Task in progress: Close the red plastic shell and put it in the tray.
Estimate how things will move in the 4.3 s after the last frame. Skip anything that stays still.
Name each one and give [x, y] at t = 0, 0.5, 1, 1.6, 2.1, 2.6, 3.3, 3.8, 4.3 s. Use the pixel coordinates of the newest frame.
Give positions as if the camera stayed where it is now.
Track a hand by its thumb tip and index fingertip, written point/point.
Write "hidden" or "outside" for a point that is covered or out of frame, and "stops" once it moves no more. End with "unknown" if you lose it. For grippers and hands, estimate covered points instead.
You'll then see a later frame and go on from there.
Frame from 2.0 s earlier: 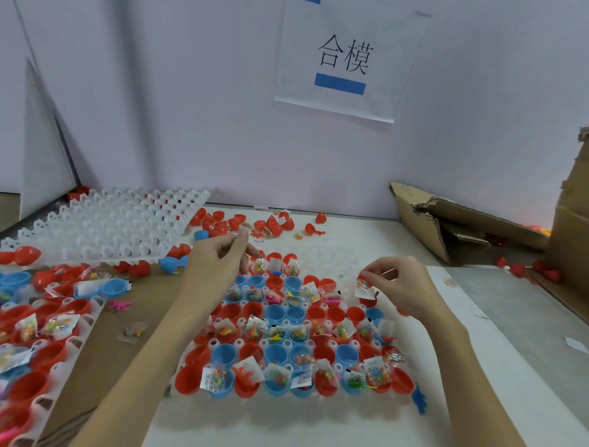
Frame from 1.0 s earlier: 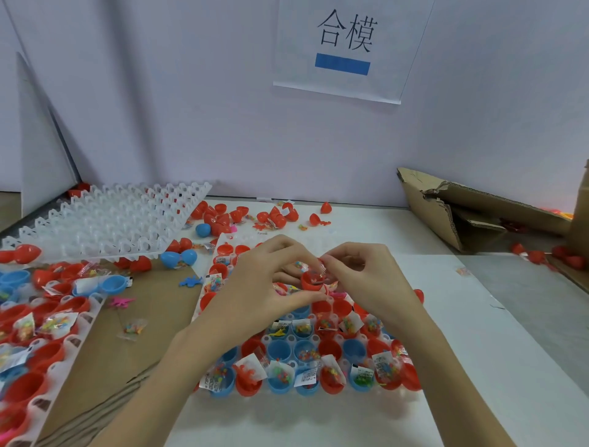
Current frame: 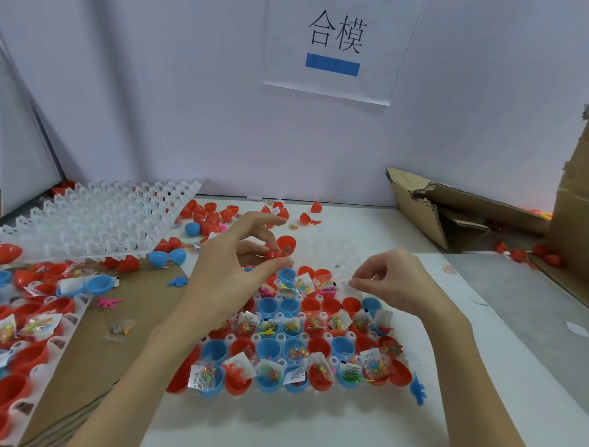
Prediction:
red plastic egg shell: [282, 250] [298, 260] [290, 263] [291, 267] [298, 253] [296, 246] [295, 242] [298, 233] [300, 234]
small white paper packet: [350, 287] [327, 275] [296, 259] [296, 265] [296, 257] [297, 245] hidden hidden hidden
left hand: [292, 259]/[285, 221] [298, 272]/[298, 219] [300, 272]/[298, 223] [300, 277]/[304, 225] [301, 265]/[300, 227] [294, 255]/[292, 238] [291, 256]/[285, 217] [291, 249]/[282, 214] [291, 249]/[291, 226]
right hand: [349, 277]/[350, 277] [325, 241]/[325, 236] [309, 255]/[303, 250] [305, 259]/[296, 255] [307, 246]/[308, 234] [314, 240]/[305, 228] [301, 245]/[301, 223] [306, 238]/[305, 221] [308, 236]/[307, 222]

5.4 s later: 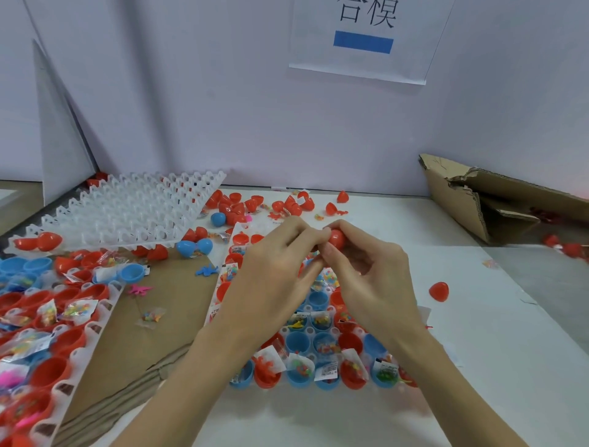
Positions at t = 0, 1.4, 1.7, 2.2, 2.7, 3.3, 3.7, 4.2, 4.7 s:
red plastic egg shell: hidden hidden hidden hidden [312, 245] [313, 244] [311, 239] [309, 233] [310, 222]
left hand: [322, 256]/[323, 232] [335, 245]/[326, 222] [322, 236]/[321, 214] [271, 218]/[279, 220] [264, 219]/[266, 238] [266, 220]/[267, 236] [313, 263]/[321, 219] [314, 240]/[312, 224] [296, 228]/[305, 211]
right hand: [324, 243]/[317, 237] [347, 222]/[299, 226] [329, 238]/[312, 235] [467, 135]/[437, 145] [325, 226]/[319, 227] [314, 229]/[313, 231] [312, 218]/[315, 225] [324, 220]/[320, 228] [319, 218]/[323, 208]

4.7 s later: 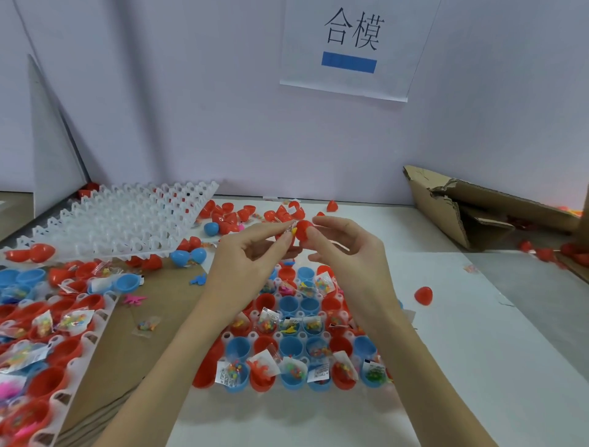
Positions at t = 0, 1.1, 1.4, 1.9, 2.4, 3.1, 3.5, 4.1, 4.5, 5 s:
red plastic egg shell: [302, 231] [294, 232] [296, 233] [300, 235] [297, 236] [296, 235] [302, 240] [298, 233] [383, 180] [503, 183]
left hand: [289, 237]/[296, 221] [295, 242]/[295, 216] [299, 242]/[297, 214] [305, 244]/[296, 219] [304, 244]/[294, 216] [288, 251]/[291, 203] [294, 254]/[297, 214] [294, 244]/[291, 215] [288, 236]/[284, 226] [278, 245]/[276, 252]
right hand: [310, 228]/[313, 218] [306, 236]/[306, 213] [309, 233]/[306, 214] [319, 229]/[308, 212] [310, 231]/[306, 213] [280, 250]/[288, 215] [284, 249]/[292, 220] [298, 238]/[288, 219] [391, 176]/[359, 178] [398, 198]/[383, 199]

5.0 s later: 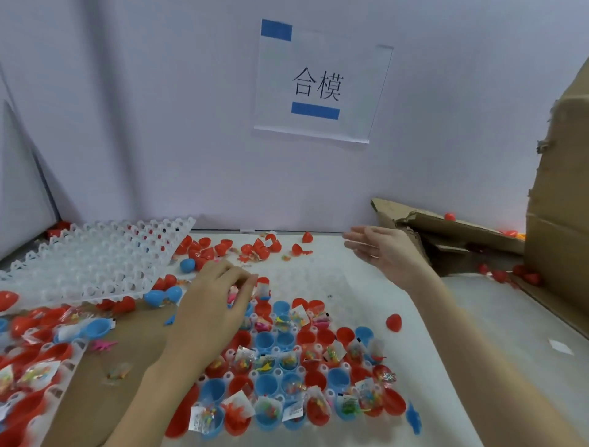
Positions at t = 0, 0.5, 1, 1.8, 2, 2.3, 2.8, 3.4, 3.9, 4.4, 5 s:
red plastic egg shell: [317, 310] [317, 310] [321, 304] [323, 306] [326, 303] [325, 302] [322, 305] [322, 293] [319, 290] [309, 289] [310, 286]
small pink toy: [321, 320] [321, 320] hidden hidden hidden [323, 326] [314, 308] [309, 293] [302, 289] [298, 278] [297, 275]
left hand: [252, 282]/[250, 289] [248, 283]/[243, 293] [261, 298]/[257, 296] [299, 322]/[332, 317] [304, 320]/[336, 315] [320, 316]/[331, 312] [316, 304]/[316, 300] [308, 292]/[306, 289] [302, 292]/[302, 296] [298, 274]/[295, 278] [295, 273]/[299, 268]
right hand: [364, 231]/[351, 233] [318, 300]/[306, 297] [324, 290]/[318, 289] [323, 291]/[314, 288] [323, 291]/[314, 289] [322, 292]/[314, 291] [326, 288]/[315, 285] [325, 284]/[322, 287] [321, 279]/[316, 285] [308, 276]/[309, 287] [313, 265]/[296, 278]

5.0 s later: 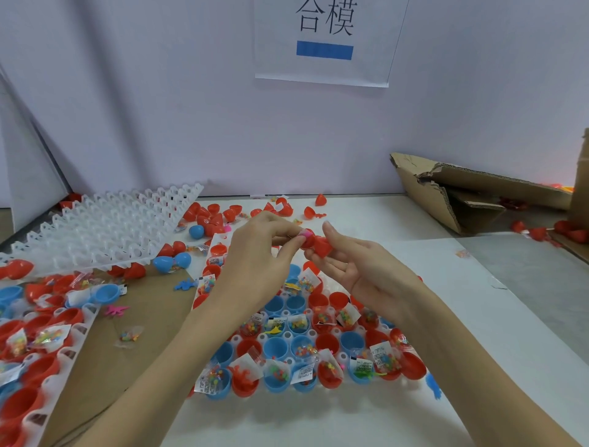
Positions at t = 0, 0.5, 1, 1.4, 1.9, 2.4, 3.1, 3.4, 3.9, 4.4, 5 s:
red plastic egg shell: [318, 244] [305, 246] [291, 244] [291, 244] [286, 243] [282, 247] [283, 245] [277, 243] [278, 247] [292, 247] [285, 251]
small pink toy: [306, 235] [291, 239] hidden hidden hidden hidden [279, 245] [277, 239] [281, 244] [285, 249] [285, 248]
left hand: [303, 233]/[308, 227] [291, 241]/[296, 237] [286, 248]/[288, 235] [273, 246]/[281, 233] [274, 249]/[273, 233] [273, 252]/[274, 240] [277, 253]/[283, 231] [273, 247]/[274, 223] [270, 247]/[278, 237] [277, 249]/[282, 246] [286, 260]/[280, 242]
right hand: [322, 223]/[305, 239] [315, 225]/[310, 242] [300, 243]/[296, 227] [302, 240]/[297, 228] [297, 239]/[292, 228] [295, 246]/[287, 228] [300, 239]/[290, 231] [293, 242]/[286, 231] [291, 246]/[286, 232] [303, 233]/[294, 230] [298, 240]/[293, 232]

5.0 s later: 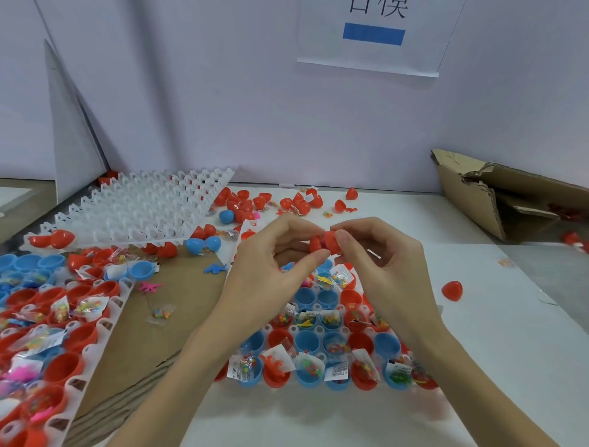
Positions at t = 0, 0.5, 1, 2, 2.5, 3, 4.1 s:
red plastic egg shell: [325, 243] [328, 246] [325, 247] [326, 247] [330, 236] [328, 238] [338, 242]
left hand: [325, 253]/[320, 234] [333, 256]/[324, 235] [332, 260]/[320, 231] [325, 258]/[326, 223] [317, 243]/[318, 229] [321, 248]/[318, 228] [321, 261]/[324, 234]
right hand: [341, 232]/[334, 224] [349, 228]/[338, 230] [339, 234]/[335, 230] [338, 237]/[333, 226] [347, 222]/[335, 227] [345, 227]/[335, 227] [324, 249]/[323, 245]

